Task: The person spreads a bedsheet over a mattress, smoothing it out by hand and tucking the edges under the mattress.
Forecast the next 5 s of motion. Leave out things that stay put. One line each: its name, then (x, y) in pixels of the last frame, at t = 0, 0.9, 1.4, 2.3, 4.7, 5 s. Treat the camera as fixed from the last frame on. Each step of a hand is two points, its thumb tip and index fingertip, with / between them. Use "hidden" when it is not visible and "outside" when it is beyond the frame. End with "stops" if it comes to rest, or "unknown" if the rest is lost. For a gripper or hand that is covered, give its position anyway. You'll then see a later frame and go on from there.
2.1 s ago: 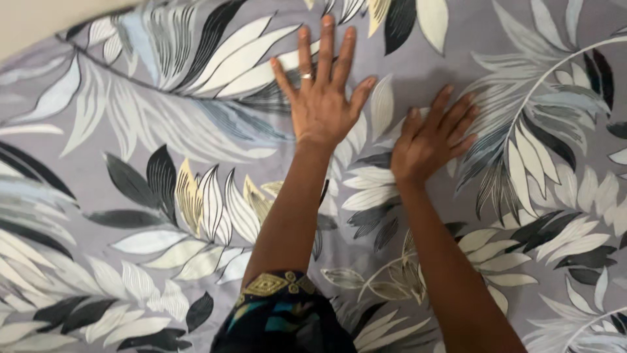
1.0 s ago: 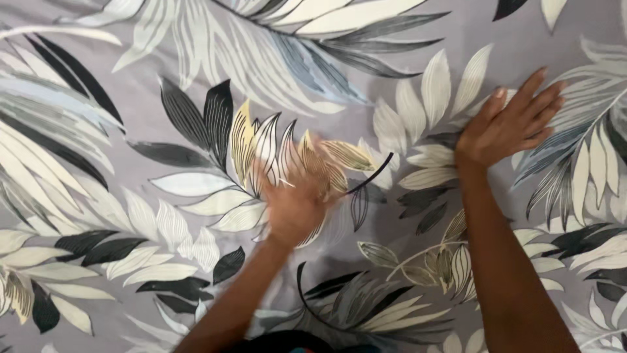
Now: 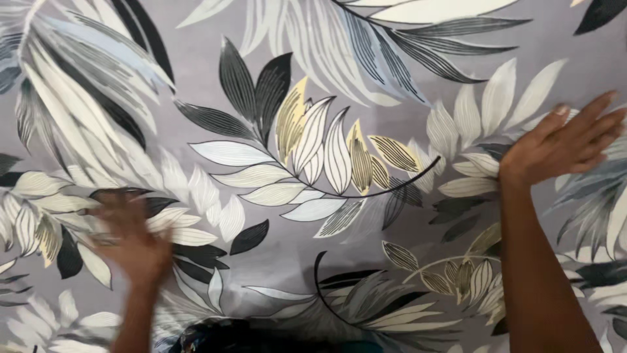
left hand: (166, 223)/(126, 197) (127, 108)/(80, 88) (121, 112)/(74, 91) (116, 113)/(73, 93) unknown

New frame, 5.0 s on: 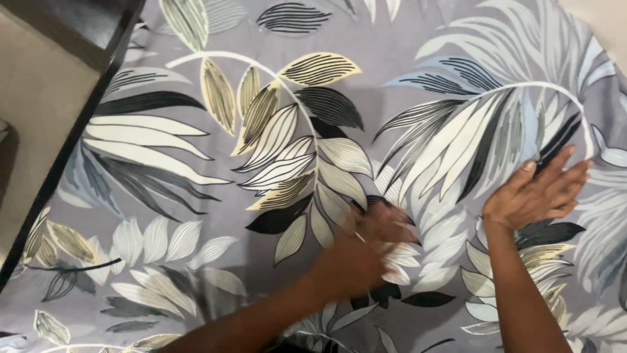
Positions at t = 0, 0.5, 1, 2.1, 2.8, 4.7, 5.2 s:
left hand: (378, 240)/(386, 204) (141, 110)/(93, 79) (408, 328)/(424, 306) (101, 110)/(40, 82) unknown

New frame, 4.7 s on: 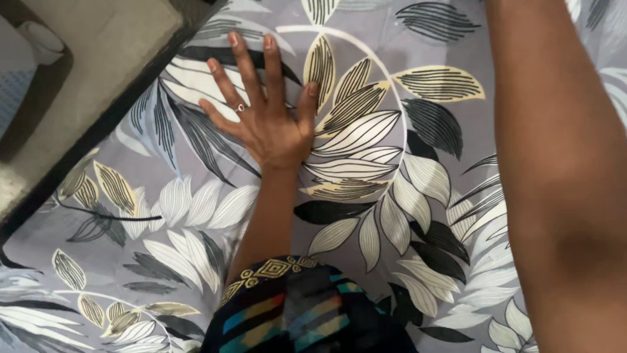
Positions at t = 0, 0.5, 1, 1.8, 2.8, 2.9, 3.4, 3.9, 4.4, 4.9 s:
grey leaf-print bedsheet: (353, 186) (353, 186) (353, 186) (353, 186) (251, 232) (257, 232) (262, 228) (251, 250) (254, 245) (286, 238)
left hand: (311, 81)/(270, 42) (307, 85)/(273, 47) (293, 90)/(271, 61) (161, 120)/(143, 107) (36, 238)/(28, 237) (30, 234)/(36, 244) (19, 228)/(25, 242) (135, 164)/(113, 155) (131, 150)/(114, 141) (256, 108)/(225, 63)

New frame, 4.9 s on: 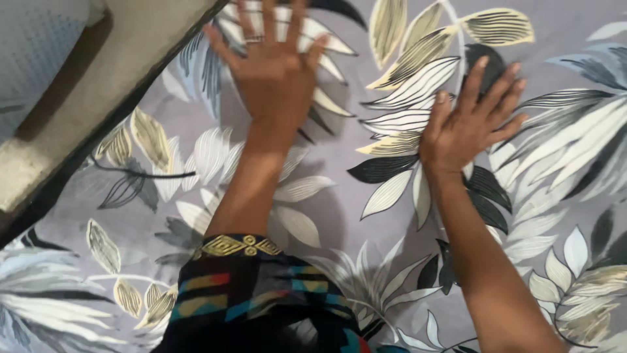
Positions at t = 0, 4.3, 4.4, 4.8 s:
left hand: (324, 44)/outside (390, 77)/(371, 32) stops
right hand: (444, 90)/(481, 58) outside outside (522, 126)/(581, 116)

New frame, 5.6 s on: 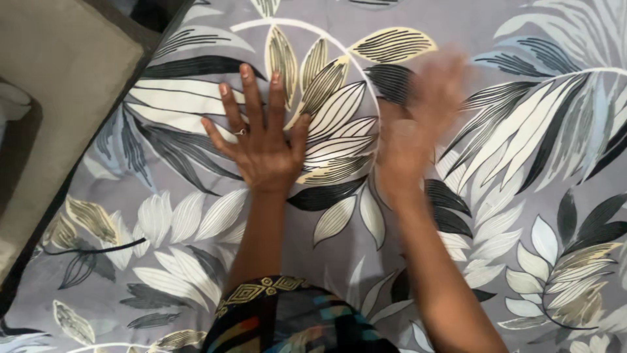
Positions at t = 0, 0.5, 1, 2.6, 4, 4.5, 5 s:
left hand: (304, 114)/(275, 77) (305, 115)/(278, 76) (154, 114)/(108, 80) (151, 258)/(115, 235) (138, 298)/(104, 263) (135, 325)/(100, 294) (116, 341)/(82, 307)
right hand: (374, 102)/(407, 66) (445, 135)/(488, 115) (446, 135)/(488, 116) (414, 206)/(450, 183) (266, 313)/(272, 288) outside/(268, 339) outside

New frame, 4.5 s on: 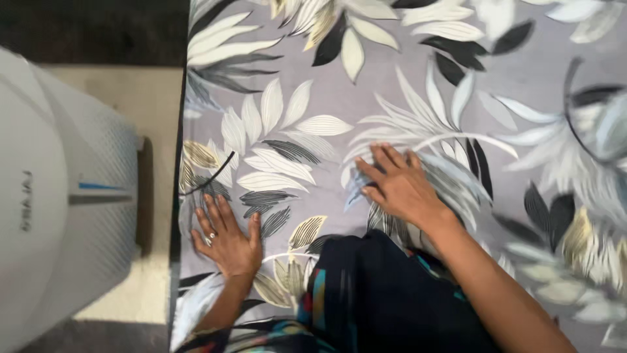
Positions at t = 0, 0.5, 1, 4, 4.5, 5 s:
left hand: (257, 215)/(219, 196) (248, 224)/(210, 203) (188, 242)/(151, 230) unknown
right hand: (365, 186)/(359, 155) (408, 238)/(416, 194) outside/(613, 305) (607, 302)/outside outside (484, 151)/(503, 138)

